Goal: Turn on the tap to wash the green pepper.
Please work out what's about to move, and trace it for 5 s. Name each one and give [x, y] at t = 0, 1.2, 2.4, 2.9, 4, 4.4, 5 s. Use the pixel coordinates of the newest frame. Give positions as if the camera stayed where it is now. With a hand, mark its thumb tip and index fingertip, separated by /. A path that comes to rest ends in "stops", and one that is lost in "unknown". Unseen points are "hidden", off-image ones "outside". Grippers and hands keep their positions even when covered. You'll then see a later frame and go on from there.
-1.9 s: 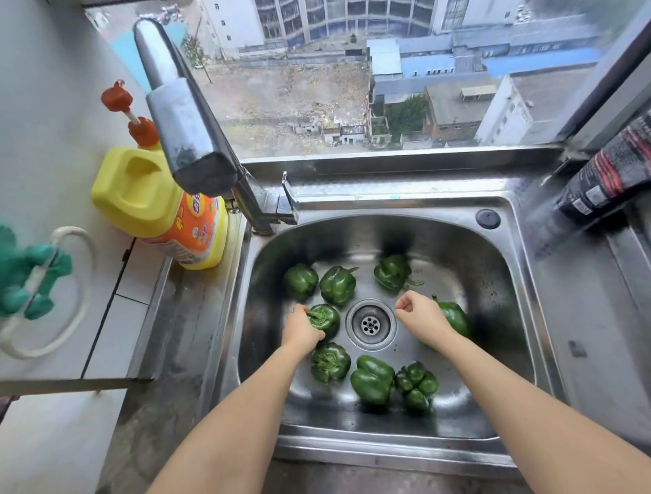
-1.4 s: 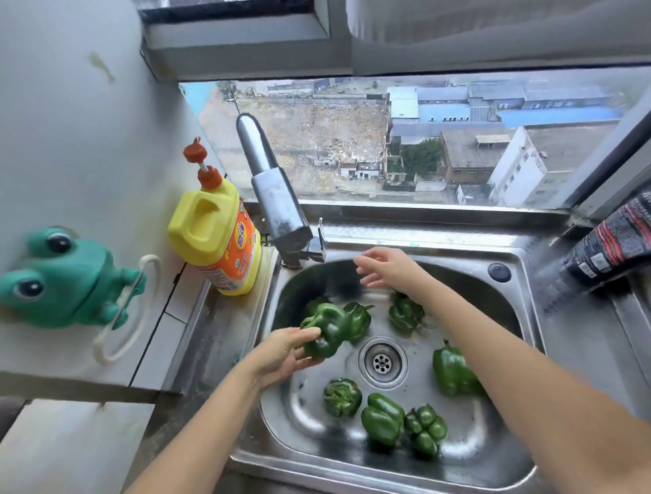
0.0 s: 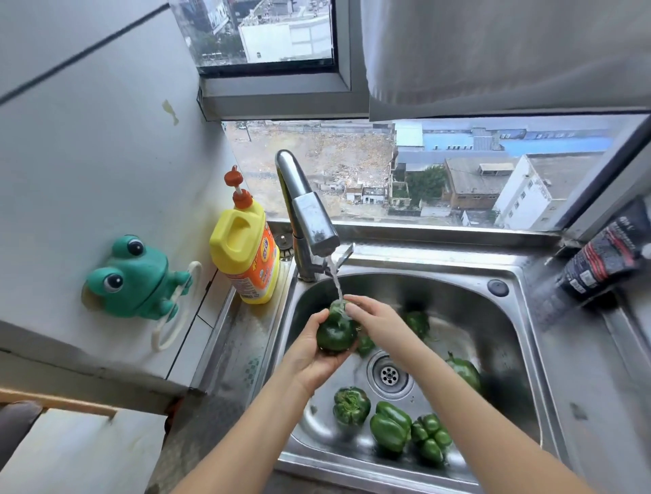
green bell pepper: [337, 330] [338, 317] [333, 307] [344, 304] [355, 290] [345, 276] [356, 277]
left hand: [335, 310]/[346, 314] [342, 294]/[352, 301] [318, 280]/[337, 288] [336, 279]/[355, 279] [366, 271]/[360, 264] [328, 264]/[348, 264] [333, 258]/[330, 250]
right hand: [346, 306]/[342, 295] [343, 309]/[339, 285] [339, 299]/[329, 276] [338, 293]/[330, 273] [358, 259]/[346, 273] [334, 260]/[338, 258] [359, 254]/[351, 260]

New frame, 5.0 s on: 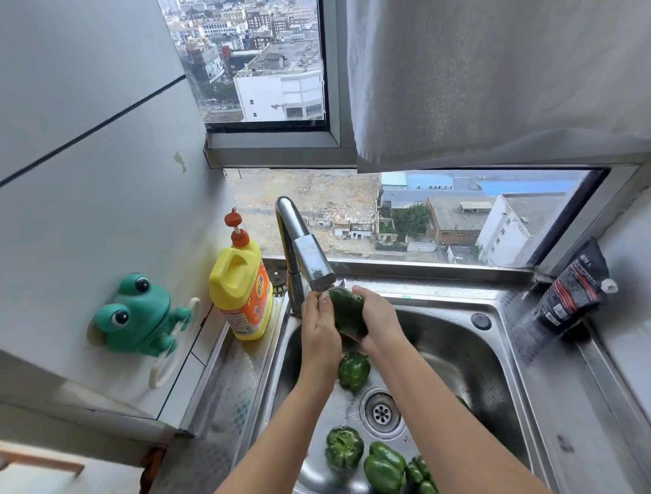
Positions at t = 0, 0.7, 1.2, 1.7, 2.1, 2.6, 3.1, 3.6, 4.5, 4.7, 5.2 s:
green bell pepper: [347, 312] [331, 325] [337, 316] [331, 330] [340, 317] [335, 339] [333, 348] [324, 347] [319, 346] [330, 352] [376, 392]
chrome tap lever: [340, 284] [340, 284] [340, 284] [340, 284] [340, 284] [340, 284] [340, 284] [336, 281] [327, 279] [325, 289] [325, 289]
left hand: [325, 293]/[322, 286] [318, 296]/[336, 300] [315, 293]/[331, 298] [335, 302]/[348, 308] [316, 291]/[340, 295] [331, 307]/[347, 325] [351, 360]/[339, 335] [341, 363]/[330, 333] [321, 328]/[324, 337] [320, 333]/[332, 346] [373, 359]/[377, 385]
right hand: [349, 289]/[343, 296] [336, 321]/[314, 298] [347, 292]/[329, 298] [324, 322]/[318, 306] [339, 289]/[337, 308] [334, 324]/[326, 318] [329, 300]/[340, 289] [330, 291]/[328, 297] [323, 292]/[332, 283] [337, 300]/[345, 292] [368, 427]/[371, 351]

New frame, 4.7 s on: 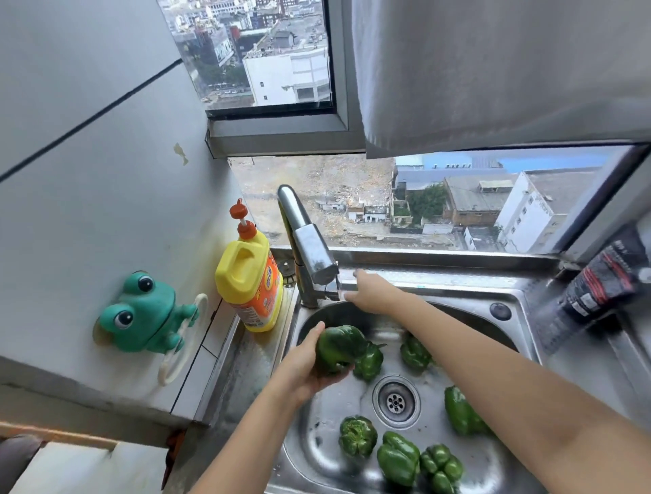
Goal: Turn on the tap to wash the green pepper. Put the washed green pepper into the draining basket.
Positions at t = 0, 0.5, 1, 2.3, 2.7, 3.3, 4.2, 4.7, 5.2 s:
green bell pepper: [340, 348] [387, 394] outside hidden hidden hidden hidden hidden hidden
green bell pepper: [465, 410] [465, 410] [465, 410] [465, 410] [465, 410] [465, 409] [418, 368] [344, 344] [347, 352]
left hand: [331, 327]/[343, 340] [385, 354]/[390, 381] [465, 486]/[490, 429] outside outside [342, 448]/[337, 455] [348, 394]/[348, 411] [335, 322]/[351, 334] [332, 320]/[351, 337]
right hand: [348, 293]/[356, 283] [379, 427]/[382, 349] outside unknown

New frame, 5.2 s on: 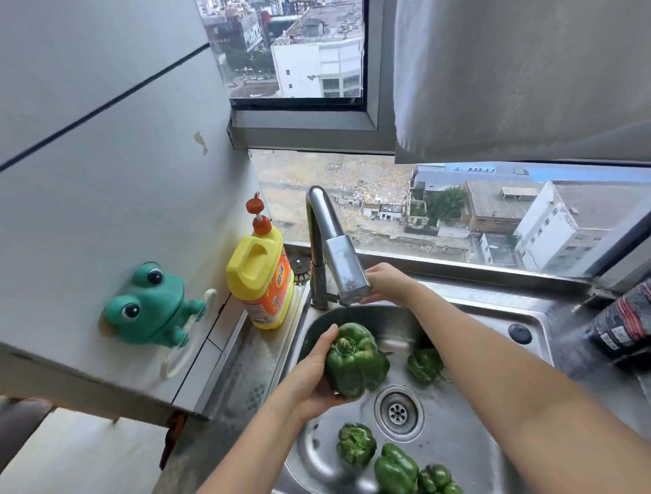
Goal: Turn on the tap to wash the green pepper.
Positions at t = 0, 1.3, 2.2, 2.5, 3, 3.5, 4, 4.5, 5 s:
green bell pepper: [354, 360] [358, 373] [362, 355] [338, 336] [348, 334] [335, 338] [356, 333] [352, 327] [345, 324]
left hand: [342, 328]/[360, 347] [351, 328]/[370, 359] [347, 324]/[367, 347] [334, 309]/[358, 324] [341, 299]/[358, 308] [338, 305]/[360, 321] [356, 314]/[368, 312] [362, 300]/[348, 291] [337, 298]/[367, 306]
right hand: [361, 286]/[359, 287] [340, 353]/[353, 341] [352, 309]/[341, 318] [343, 329]/[342, 304] [354, 295]/[346, 319] [344, 336]/[332, 297] [362, 286]/[345, 308] [364, 290]/[350, 296] [344, 323]/[344, 290]

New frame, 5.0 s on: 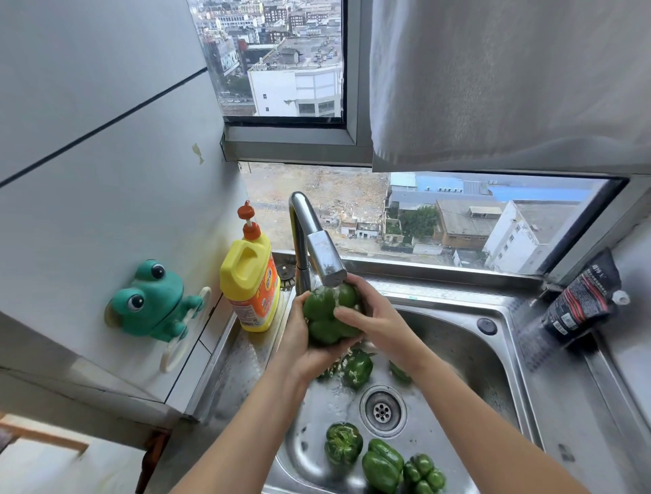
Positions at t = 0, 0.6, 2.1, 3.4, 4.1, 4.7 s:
green bell pepper: [332, 314] [339, 314] [332, 334] [337, 365] [331, 368] [378, 367]
left hand: [324, 290]/[350, 298] [320, 293]/[350, 297] [357, 346]/[346, 316] [331, 342]/[343, 351] [346, 372]/[332, 349] [380, 394]/[379, 328]
right hand: [331, 309]/[331, 278] [347, 274]/[335, 279] [329, 326]/[322, 313] [329, 285]/[330, 285] [336, 297]/[345, 281] [377, 365]/[379, 344]

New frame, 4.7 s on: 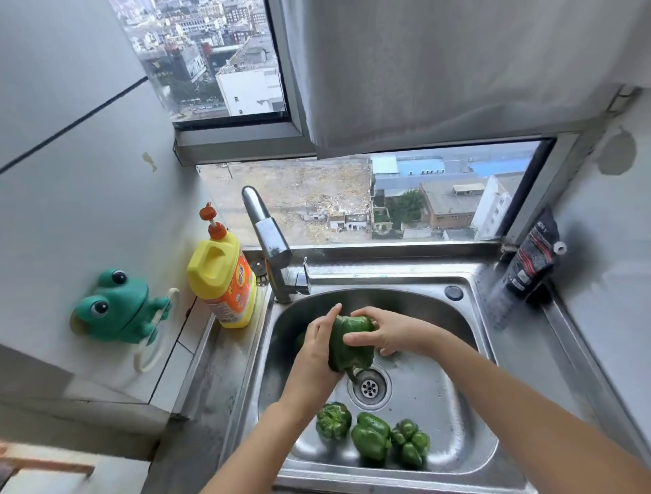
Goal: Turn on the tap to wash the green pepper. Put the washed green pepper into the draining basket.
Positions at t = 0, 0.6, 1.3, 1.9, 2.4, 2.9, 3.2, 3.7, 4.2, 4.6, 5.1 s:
green bell pepper: [351, 343] [400, 350] outside outside outside outside outside hidden hidden hidden hidden
lobed green bell pepper: [410, 442] [410, 442] [410, 442] [410, 442] [410, 442] [410, 442] [410, 442] [410, 442] [409, 438] [359, 360] [310, 333]
left hand: [350, 365]/[341, 305] [361, 358]/[355, 344] outside outside outside outside [366, 449]/[355, 448] [305, 435]/[304, 444] [310, 431]/[304, 440] [334, 350]/[355, 388] [300, 311]/[326, 327]
right hand: [340, 338]/[346, 321] [392, 391]/[403, 333] outside outside outside outside [459, 438]/[480, 473] [394, 448]/[405, 402] [396, 442]/[414, 419] [349, 387]/[361, 343] [305, 265]/[319, 263]

